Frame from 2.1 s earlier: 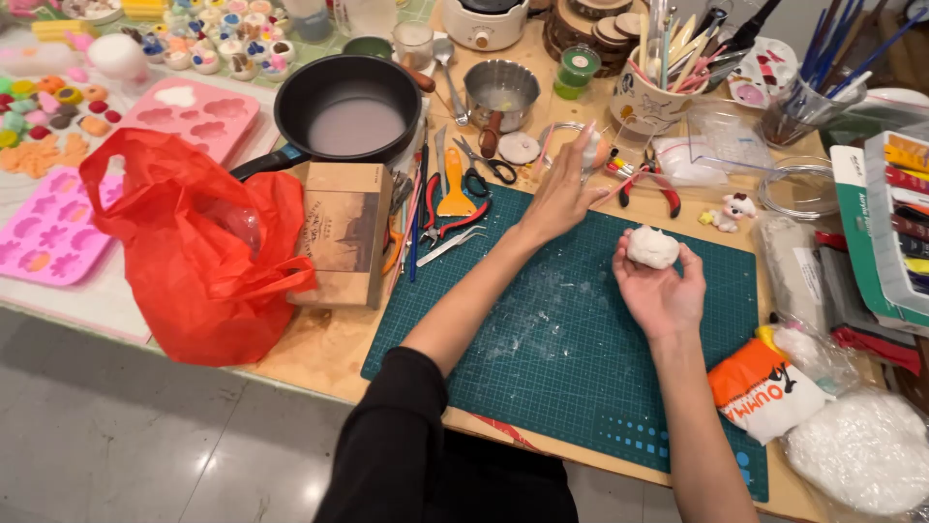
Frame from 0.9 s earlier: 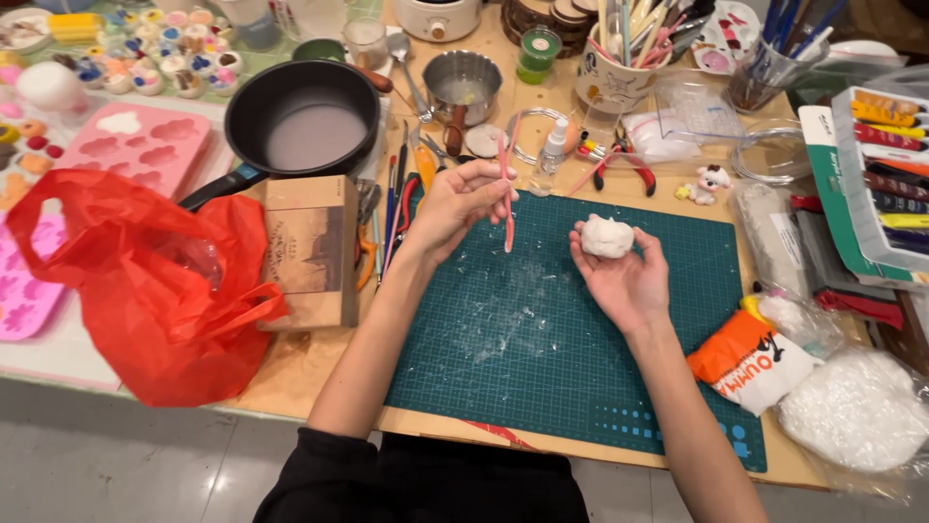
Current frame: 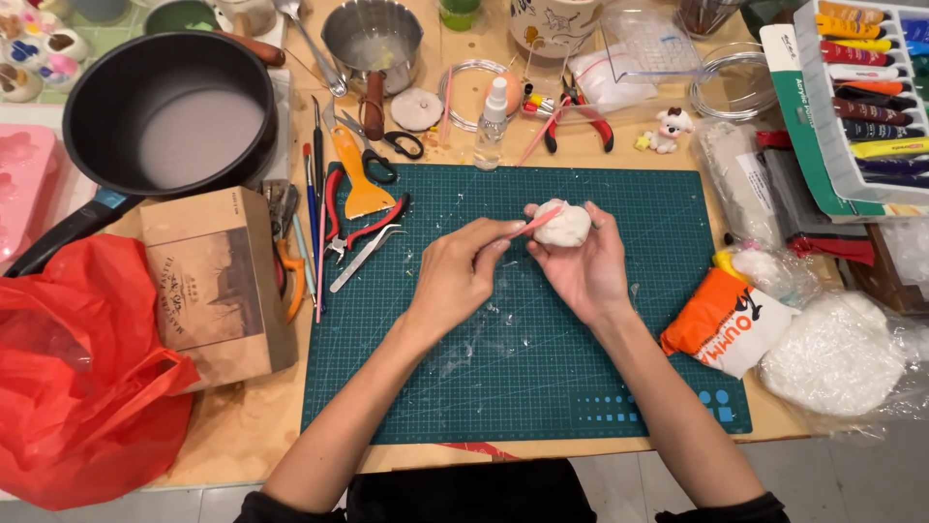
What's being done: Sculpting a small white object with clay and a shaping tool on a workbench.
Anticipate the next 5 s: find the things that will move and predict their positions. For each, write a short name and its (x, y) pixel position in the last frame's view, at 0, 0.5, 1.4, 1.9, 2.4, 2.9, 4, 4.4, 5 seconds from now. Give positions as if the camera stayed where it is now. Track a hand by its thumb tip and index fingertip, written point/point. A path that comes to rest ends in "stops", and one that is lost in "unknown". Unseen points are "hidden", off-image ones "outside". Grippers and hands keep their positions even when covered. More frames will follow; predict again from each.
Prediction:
pink sculpting tool: (514, 234) (525, 240) (509, 236) (528, 245) (437, 207) (434, 220) stops
left hand: (506, 242)/(516, 224) (518, 248)/(526, 238) (500, 247)/(512, 236) (516, 249)/(528, 239) (498, 225)/(483, 190) (569, 243)/(539, 194) (555, 237)/(542, 201) (565, 244)/(545, 202) (555, 239)/(545, 211)
right hand: (593, 202)/(549, 201) (591, 202)/(551, 208) (593, 204)/(555, 211) (589, 205)/(551, 212) (586, 202)/(541, 206) (576, 208)/(529, 214) (584, 210)/(540, 207) (583, 212)/(538, 213) (593, 211)/(552, 214)

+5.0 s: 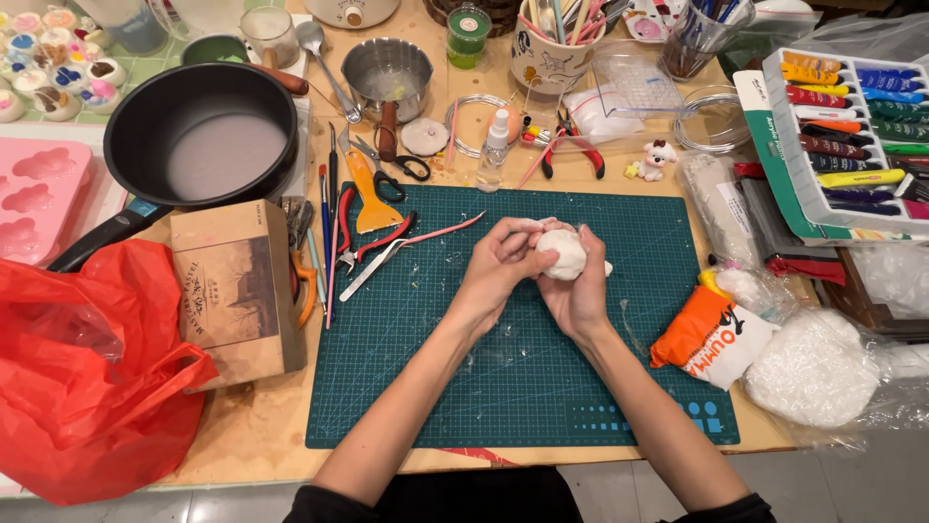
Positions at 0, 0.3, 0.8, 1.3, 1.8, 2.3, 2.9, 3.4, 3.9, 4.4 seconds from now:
white clay-covered object: (560, 254) (561, 258) (564, 255) (556, 256) (554, 254) (552, 258) (554, 257) (543, 248) (541, 244) (558, 244)
left hand: (553, 251)/(544, 226) (546, 246)/(544, 225) (564, 286)/(559, 223) (551, 277)/(554, 230) (554, 280)/(549, 220) (550, 266)/(549, 229) (547, 267)/(549, 230) (560, 269)/(548, 218) (547, 273)/(541, 215) (456, 222)/(463, 200)
right hand: (588, 227)/(550, 229) (587, 227)/(549, 234) (590, 222)/(543, 233) (577, 223)/(533, 241) (576, 224)/(531, 241) (572, 226)/(536, 237) (576, 226)/(535, 237) (575, 225)/(529, 233) (576, 224)/(529, 225) (584, 219)/(546, 225)

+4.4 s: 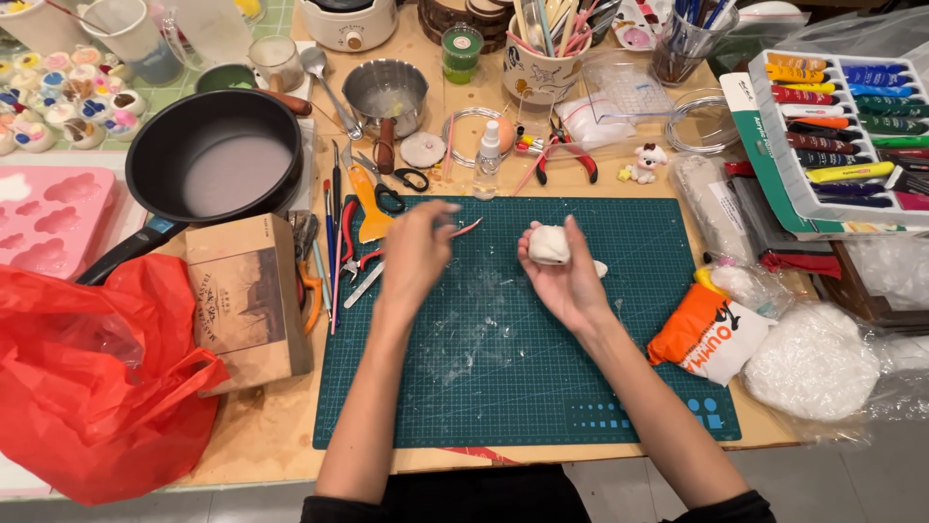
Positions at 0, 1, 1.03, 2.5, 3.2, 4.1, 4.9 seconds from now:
pink sculpting tool: (440, 240) (465, 300) (466, 300) (509, 257) (505, 256) (501, 247) (510, 249)
left hand: (448, 227)/(454, 206) (468, 305)/(462, 295) (467, 304)/(463, 294) (502, 255)/(503, 257) (499, 254)/(500, 256) (494, 252)/(502, 248) (498, 254)/(506, 248)

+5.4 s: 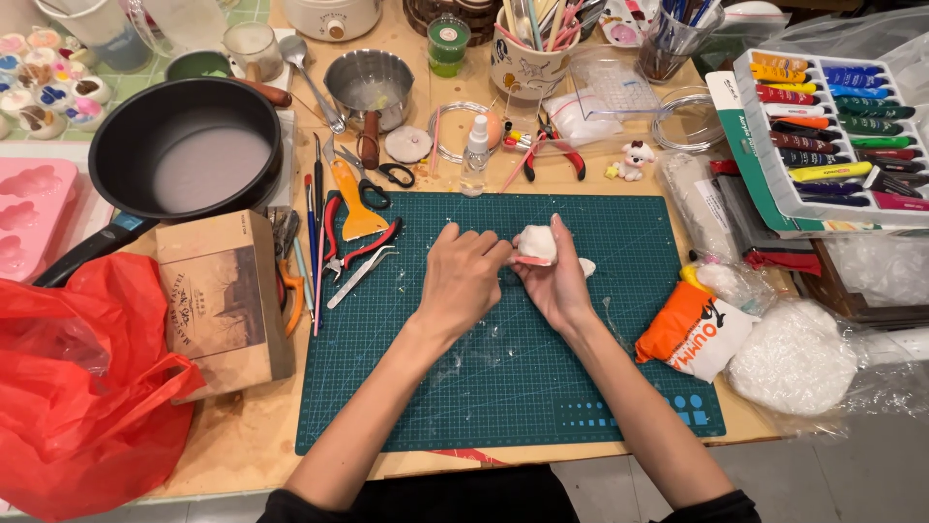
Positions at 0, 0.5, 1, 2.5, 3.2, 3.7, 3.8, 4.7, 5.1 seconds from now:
left hand: (491, 266)/(500, 263) (497, 258)/(506, 248) (499, 269)/(507, 268) (496, 256)/(497, 260) (492, 253)/(497, 256) (494, 256)/(495, 260) (494, 261)/(497, 263) (495, 260)/(497, 261) (489, 241)/(488, 245)
right hand: (560, 218)/(525, 233) (561, 218)/(523, 235) (572, 217)/(534, 226) (563, 220)/(532, 238) (560, 220)/(528, 238) (561, 222)/(530, 236) (562, 221)/(531, 237) (567, 219)/(526, 238) (582, 214)/(524, 223)

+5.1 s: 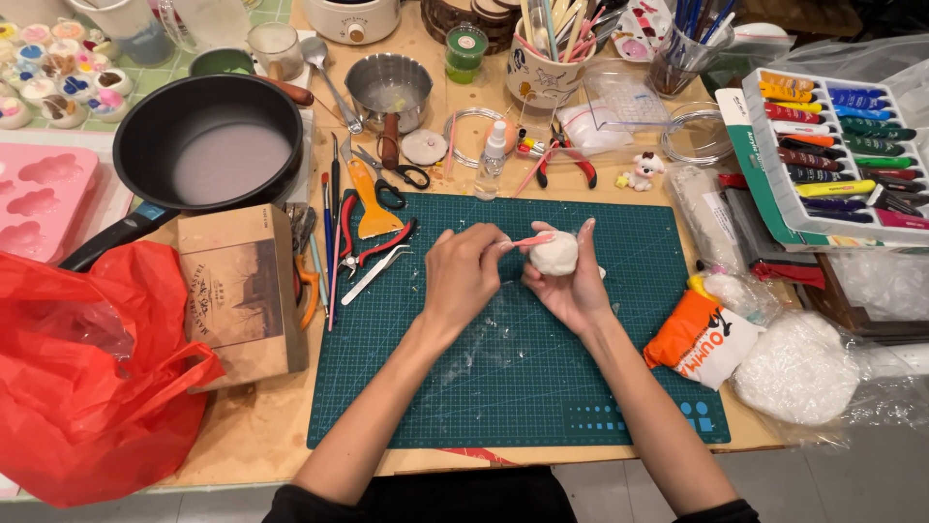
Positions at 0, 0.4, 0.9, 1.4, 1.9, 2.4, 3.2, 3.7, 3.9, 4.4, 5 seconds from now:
white clay-covered object: (555, 253) (558, 262) (558, 262) (558, 263) (558, 257) (581, 247) (577, 252) (575, 254) (578, 252) (575, 251) (560, 258)
pink sculpting tool: (504, 245) (517, 266) (514, 261) (514, 256) (519, 255) (532, 275) (528, 262) (531, 265) (535, 280) (532, 275) (520, 253)
left hand: (503, 243)/(502, 247) (510, 266)/(514, 268) (505, 263)/(509, 264) (510, 256)/(513, 259) (514, 253)/(515, 256) (532, 268)/(530, 273) (524, 258)/(527, 263) (529, 261)/(529, 261) (533, 279)/(532, 282) (530, 272)/(528, 278) (521, 249)/(519, 250)
right hand: (593, 221)/(536, 228) (574, 229)/(540, 246) (570, 231)/(540, 249) (568, 232)/(539, 252) (575, 227)/(543, 242) (613, 225)/(580, 227) (609, 228)/(571, 228) (602, 227)/(563, 234) (605, 228)/(568, 235) (606, 223)/(565, 230) (583, 226)/(543, 239)

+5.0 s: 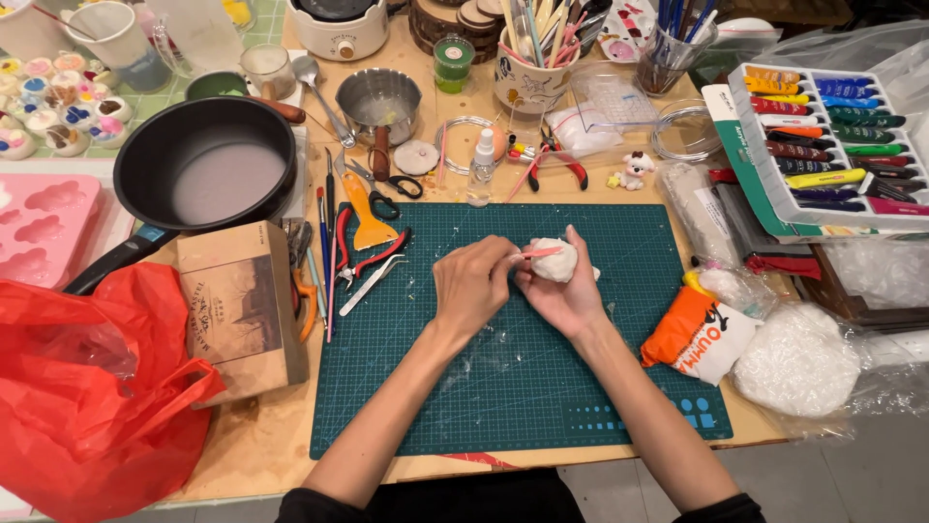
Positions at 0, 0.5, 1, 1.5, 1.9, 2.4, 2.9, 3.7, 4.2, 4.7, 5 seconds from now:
pink sculpting tool: (511, 257) (509, 263) (511, 277) (518, 269) (520, 268) (519, 267) (519, 265) (521, 266) (508, 255) (517, 261) (515, 271)
left hand: (512, 253)/(510, 254) (508, 256)/(509, 257) (515, 273)/(506, 281) (516, 273)/(524, 264) (517, 273)/(526, 263) (509, 274)/(514, 273) (517, 273)/(522, 270) (518, 274)/(523, 269) (504, 262)/(510, 257) (519, 256)/(519, 262) (515, 265)/(516, 268)
right hand: (575, 227)/(535, 242) (562, 229)/(531, 247) (568, 226)/(538, 243) (562, 229)/(536, 248) (570, 226)/(539, 244) (577, 223)/(542, 242) (579, 225)/(535, 236) (578, 225)/(538, 233) (585, 225)/(551, 227) (589, 225)/(551, 239) (584, 229)/(552, 242)

